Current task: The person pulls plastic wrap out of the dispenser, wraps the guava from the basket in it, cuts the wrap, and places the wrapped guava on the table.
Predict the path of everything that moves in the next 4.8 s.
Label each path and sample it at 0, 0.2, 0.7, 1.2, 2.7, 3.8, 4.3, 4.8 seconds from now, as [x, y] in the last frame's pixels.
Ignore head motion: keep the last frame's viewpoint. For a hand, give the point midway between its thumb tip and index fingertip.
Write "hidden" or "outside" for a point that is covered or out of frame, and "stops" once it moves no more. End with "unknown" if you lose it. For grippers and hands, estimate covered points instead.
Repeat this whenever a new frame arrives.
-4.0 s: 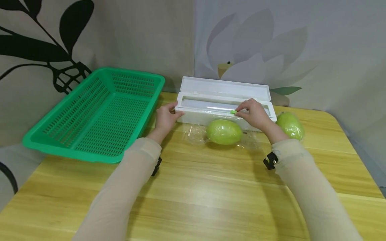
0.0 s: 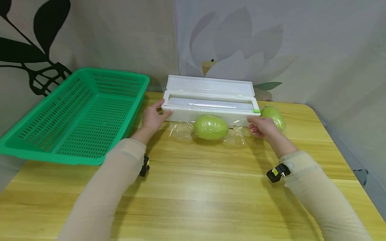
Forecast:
left hand: [164, 105] [165, 105] [172, 111] [179, 113] [178, 122] [200, 122] [203, 129] [200, 131]
right hand: [243, 121] [244, 120] [242, 118] [239, 121] [239, 133] [213, 126] [215, 129] [233, 135]

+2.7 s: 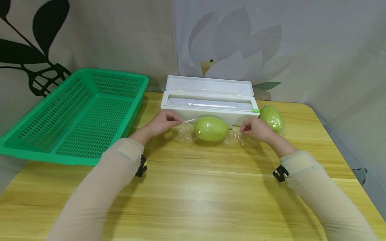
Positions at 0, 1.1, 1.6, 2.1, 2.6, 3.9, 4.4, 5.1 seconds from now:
clear plastic wrap sheet: [210, 130] [208, 127] [210, 130] [213, 132] [212, 133] [210, 134] [208, 134] [203, 134]
left hand: [177, 122] [199, 122] [202, 129] [199, 131] [198, 132] [199, 133] [201, 132] [179, 131]
right hand: [238, 133] [212, 126] [214, 129] [232, 134] [236, 130] [224, 122] [209, 134] [207, 135]

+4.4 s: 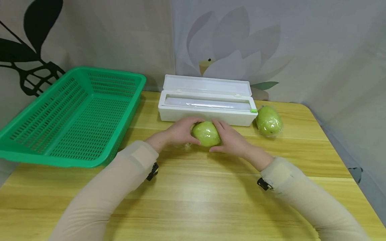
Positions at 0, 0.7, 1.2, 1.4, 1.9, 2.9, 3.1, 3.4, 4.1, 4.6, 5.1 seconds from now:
green guava: [207, 134] [206, 134] [206, 134] [206, 134] [205, 134] [207, 135] [206, 135] [206, 137] [206, 141] [206, 141] [227, 141]
clear plastic wrap sheet: [206, 135] [201, 135] [203, 134] [204, 134] [204, 134] [207, 135] [206, 135] [206, 137] [206, 141] [206, 141] [227, 141]
left hand: [200, 132] [178, 131] [179, 125] [183, 124] [194, 119] [200, 132] [199, 133] [199, 136] [201, 131] [200, 132] [217, 134]
right hand: [207, 134] [206, 135] [206, 135] [206, 135] [206, 135] [209, 133] [213, 136] [209, 138] [215, 128] [214, 135] [232, 136]

